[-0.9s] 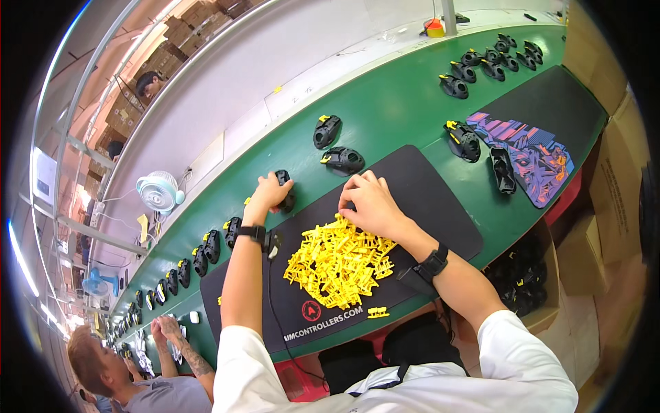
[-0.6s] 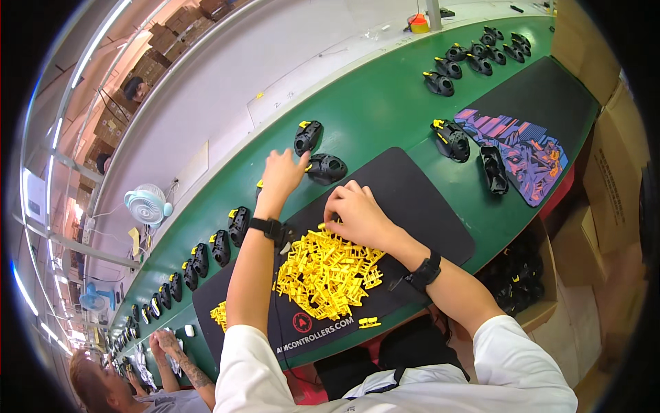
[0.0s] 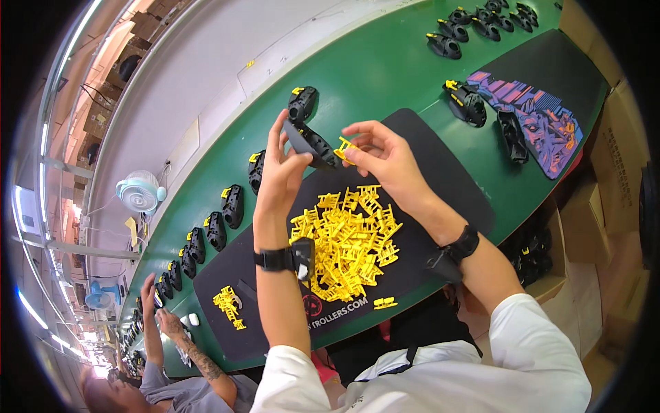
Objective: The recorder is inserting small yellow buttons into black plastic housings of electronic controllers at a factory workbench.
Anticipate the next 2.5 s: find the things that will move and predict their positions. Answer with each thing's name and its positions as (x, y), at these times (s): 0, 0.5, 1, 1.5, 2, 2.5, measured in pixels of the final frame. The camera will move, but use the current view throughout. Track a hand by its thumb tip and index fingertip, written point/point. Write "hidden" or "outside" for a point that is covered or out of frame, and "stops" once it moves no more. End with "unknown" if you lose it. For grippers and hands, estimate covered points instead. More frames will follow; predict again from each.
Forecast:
black controller housing with yellow tab: (310, 145) (335, 168) (335, 169) (326, 178) (316, 173) (315, 184)
small yellow plastic button: (344, 151) (338, 161) (340, 160) (332, 181) (324, 178) hidden
left hand: (311, 154)/(291, 111) (341, 192)/(308, 132) (350, 198)/(313, 136) (298, 171)/(307, 128) (286, 161)/(322, 137) (289, 164)/(330, 152)
right hand: (346, 152)/(345, 140) (345, 161)/(346, 155) (350, 158)/(351, 150) (338, 179)/(337, 172) (335, 202)/(334, 183) (328, 222)/(328, 199)

